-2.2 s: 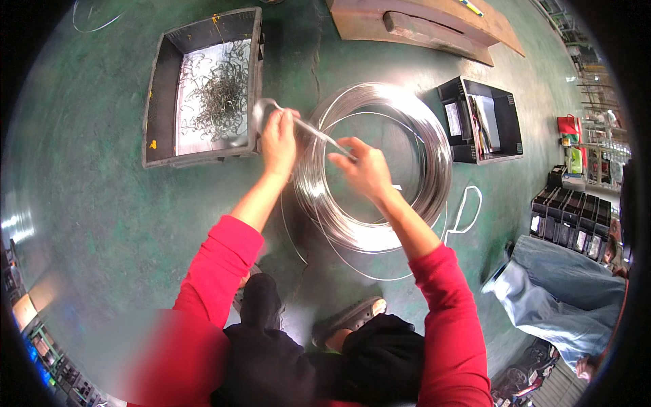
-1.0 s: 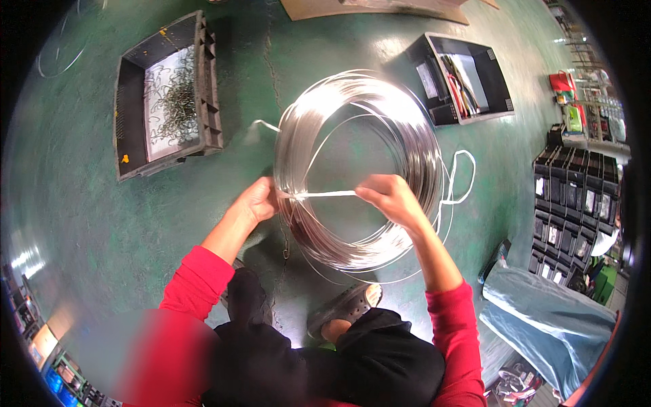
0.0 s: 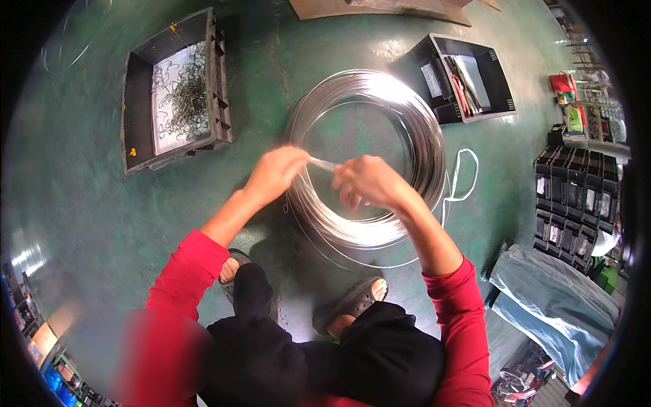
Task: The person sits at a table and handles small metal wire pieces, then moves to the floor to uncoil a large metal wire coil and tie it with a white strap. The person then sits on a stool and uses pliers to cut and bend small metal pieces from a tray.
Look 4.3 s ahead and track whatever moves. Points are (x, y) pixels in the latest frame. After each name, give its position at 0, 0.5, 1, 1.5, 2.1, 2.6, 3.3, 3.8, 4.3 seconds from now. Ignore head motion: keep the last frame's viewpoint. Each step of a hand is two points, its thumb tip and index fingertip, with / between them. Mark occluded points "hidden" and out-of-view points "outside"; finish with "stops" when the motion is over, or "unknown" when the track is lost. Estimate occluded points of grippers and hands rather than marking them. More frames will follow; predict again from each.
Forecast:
white tying strap: (313, 161) (307, 160) (302, 159) (289, 147) (289, 149) (321, 182) (302, 186) (310, 170) (323, 170)
left hand: (303, 162)/(305, 158) (304, 163)/(308, 160) (299, 147)/(306, 140) (267, 146)/(278, 148) (271, 134)/(278, 154) (316, 219)/(299, 232) (291, 199)/(293, 186) (309, 175)/(309, 175) (306, 173)/(315, 168)
right hand: (339, 169)/(339, 190) (331, 140)/(340, 152) (300, 135)/(301, 149) (357, 112)/(340, 114) (355, 139)/(342, 154) (363, 135)/(360, 135) (325, 165)/(318, 170) (317, 165)/(324, 173) (315, 174)/(311, 168)

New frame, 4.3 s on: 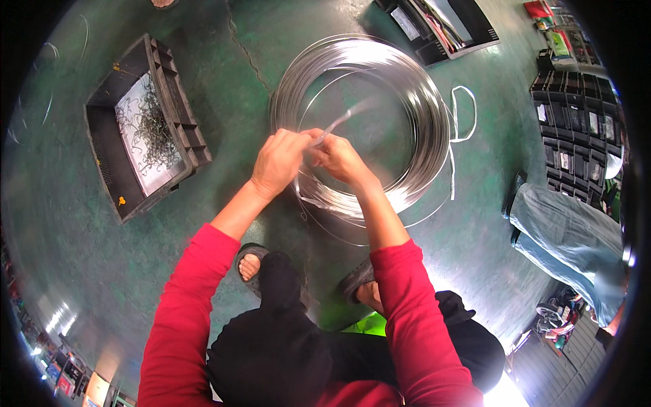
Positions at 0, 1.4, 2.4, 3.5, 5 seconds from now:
large silver wire coil: (360, 128) (360, 128) (364, 131) (385, 140) (381, 142)
white tying strap: (313, 142) (334, 170) stops
white tying strap: (458, 127) (445, 122) (461, 137) (461, 137) (407, 107)
left hand: (298, 150)/(306, 142) (401, 140)/(386, 137) (403, 137)/(407, 148) (439, 154)/(430, 167) (431, 195)/(427, 167)
right hand: (308, 148)/(302, 143) (444, 129)/(445, 127) (444, 155)/(424, 158) (437, 141)/(420, 147) (432, 152)/(427, 152)

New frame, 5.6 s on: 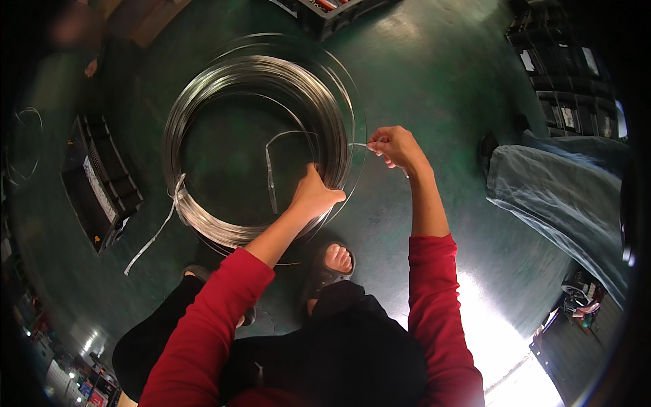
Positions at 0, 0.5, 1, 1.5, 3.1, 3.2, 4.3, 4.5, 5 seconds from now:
white tying strap: (315, 135) (306, 139) (289, 107) (317, 92) (285, 112) stops
left hand: (344, 193)/(317, 170) (278, 151)/(272, 145) (256, 123)/(250, 133) (303, 89)/(304, 93) (262, 52)/(256, 54) (264, 53)/(257, 55) (243, 273)/(250, 264) (221, 264)/(228, 254) (234, 256)/(235, 251)
right hand: (374, 148)/(374, 148) (377, 134)/(375, 133) (370, 89)/(380, 92) (343, 83)/(335, 91) (334, 134)/(362, 122) (330, 138)/(362, 123) (340, 138)/(364, 111) (369, 142)/(379, 138) (362, 159)/(359, 173)

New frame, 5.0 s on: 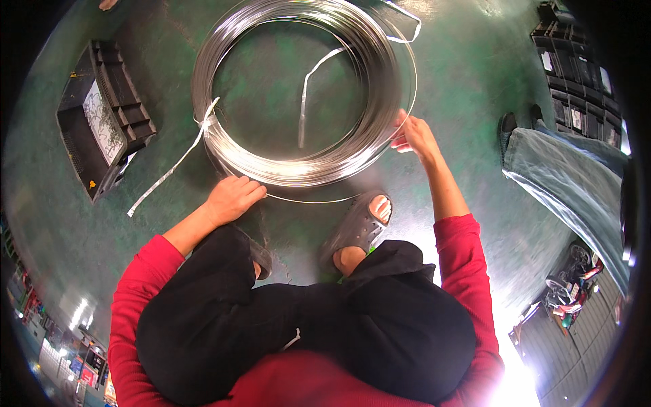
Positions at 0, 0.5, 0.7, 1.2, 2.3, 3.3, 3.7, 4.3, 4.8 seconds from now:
white tying strap: (341, 49) (341, 49) (341, 49) (341, 49) (341, 49) (341, 49) (336, 54) (383, 53) (405, 49)
left hand: (259, 199)/(262, 193) (265, 204)/(270, 197) (273, 207)/(281, 196) (278, 214)/(285, 195) (260, 201)/(257, 199) (268, 136)/(267, 131) (317, 76)/(306, 68) (351, 58)/(356, 53) (395, 35)/(396, 33)
right hand: (402, 111)/(394, 125) (399, 122)/(405, 125) (397, 132)/(401, 138) (395, 145)/(399, 150) (378, 157)/(374, 165) (418, 102)/(417, 104) (407, 37)/(416, 42) (406, 47)/(403, 44) (411, 61)/(416, 56)

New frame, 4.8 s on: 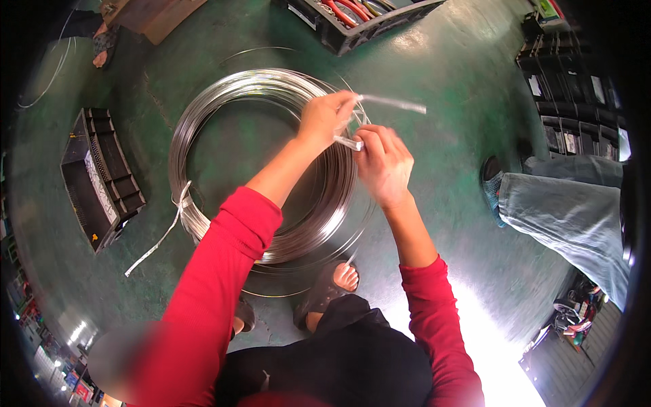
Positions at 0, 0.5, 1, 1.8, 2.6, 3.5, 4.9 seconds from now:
white tying strap: (352, 127) (366, 126) (349, 117) (350, 102) (341, 118) (318, 129) (337, 109)
left hand: (353, 102)/(356, 98) (349, 112)/(357, 110) (343, 111)/(348, 101) (347, 111)/(340, 112) (334, 115)/(337, 135) (191, 92)/(192, 89) (367, 64)/(365, 78)
right hand: (362, 136)/(366, 131) (352, 124)/(357, 104) (352, 87)/(351, 112) (352, 90)/(351, 99) (354, 95)/(350, 98) (343, 86)/(347, 89) (348, 108)/(344, 105)

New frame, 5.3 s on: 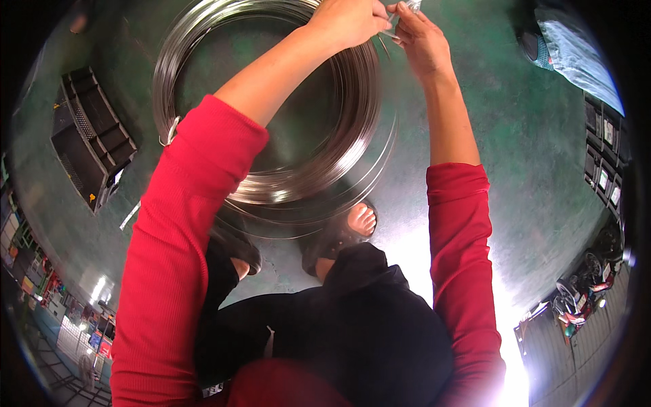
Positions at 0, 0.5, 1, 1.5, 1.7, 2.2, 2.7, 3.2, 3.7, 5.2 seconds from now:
large silver wire coil: (267, 96) (267, 96) (267, 96) (267, 96) (267, 96) (267, 96) (267, 96) (272, 89) (283, 128) (561, 175)
white tying strap: (168, 139) (168, 139) (168, 139) (168, 139) (168, 139) (168, 139) (168, 139) (184, 128) (169, 223) (590, 161)
white tying strap: (392, 25) (380, 30) (394, 30) (365, 58) (362, 52) (370, 55) (388, 52) (388, 52) (388, 52) (564, 213)
left hand: (379, 24)/(372, 20) (386, 10)/(379, 22) (390, 24)/(380, 33) (366, 23)/(386, 12) (362, 17)/(373, 11) (354, 43)/(362, 38) (157, 87)/(156, 89) (204, 122)/(184, 120) (179, 138)/(175, 122) (559, 145)/(560, 130)
right hand: (402, 6)/(387, 8) (423, 8)/(404, 9) (413, 21)/(404, 35) (371, 23)/(362, 15) (365, 23)/(357, 17) (373, 33)/(375, 30) (385, 63)/(384, 74) (370, 81)/(395, 68) (381, 137)/(416, 130) (563, 204)/(564, 218)

